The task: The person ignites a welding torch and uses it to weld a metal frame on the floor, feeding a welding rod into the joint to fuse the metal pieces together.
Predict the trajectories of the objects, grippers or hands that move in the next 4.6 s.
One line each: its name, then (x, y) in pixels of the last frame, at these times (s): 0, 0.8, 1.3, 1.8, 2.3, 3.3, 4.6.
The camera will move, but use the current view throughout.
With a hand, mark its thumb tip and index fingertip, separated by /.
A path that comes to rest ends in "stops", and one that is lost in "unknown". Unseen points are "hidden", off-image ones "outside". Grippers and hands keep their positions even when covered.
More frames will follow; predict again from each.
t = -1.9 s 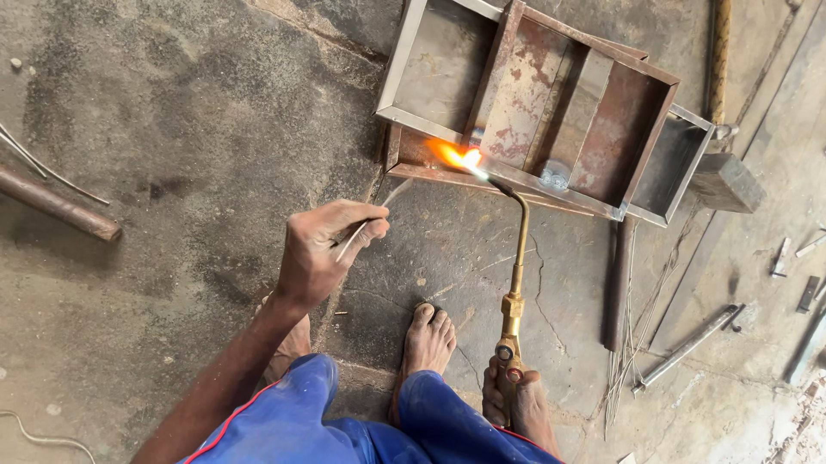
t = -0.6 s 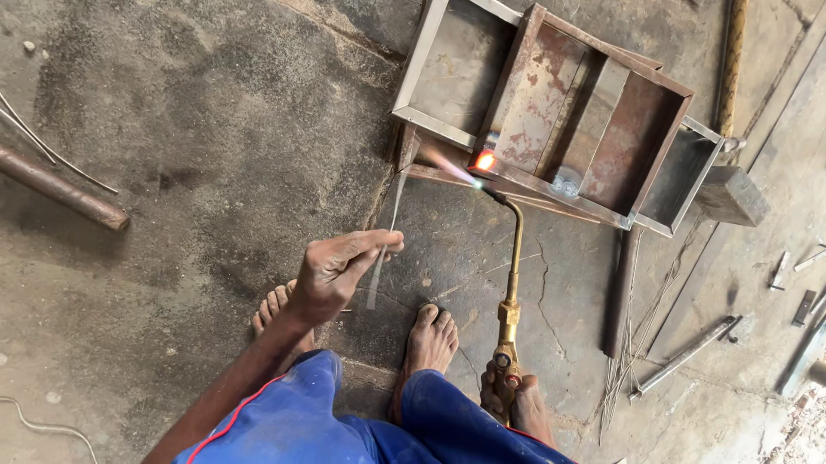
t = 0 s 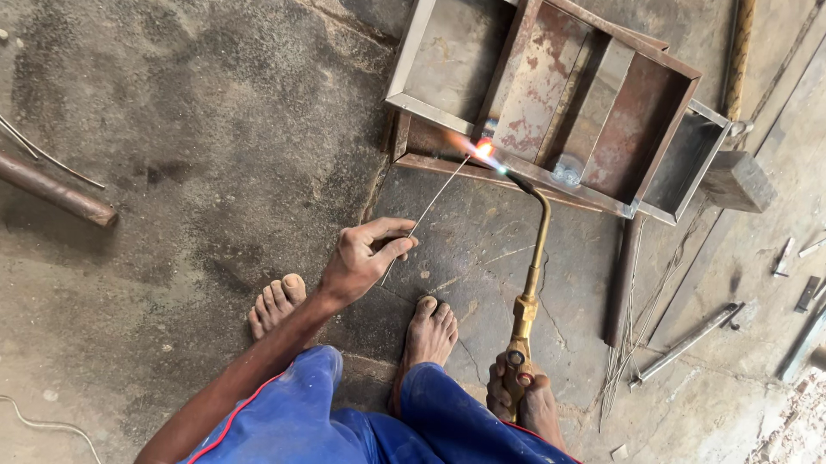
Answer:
brass welding torch: (532, 280) (509, 264) (510, 264) (507, 265) (509, 263) (505, 276) (504, 269)
right hand: (526, 368)/(501, 372) (503, 350)/(486, 356) (526, 354)/(485, 356) (523, 354)/(482, 356) (515, 347)/(483, 355) (497, 360)/(479, 363) (501, 351)/(477, 357)

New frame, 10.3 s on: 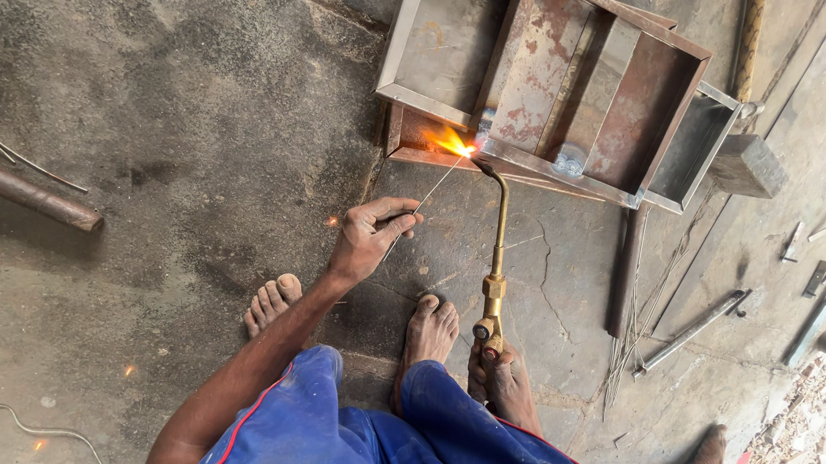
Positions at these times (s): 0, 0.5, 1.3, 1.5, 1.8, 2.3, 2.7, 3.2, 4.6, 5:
left hand: (410, 220)/(416, 204) (413, 219)/(418, 202) (415, 215)/(419, 199) (414, 216)/(420, 200) (412, 217)/(417, 201) (416, 216)/(420, 200) (418, 221)/(422, 205) (421, 219)/(425, 204) (427, 217)/(433, 205) (432, 220)/(434, 207)

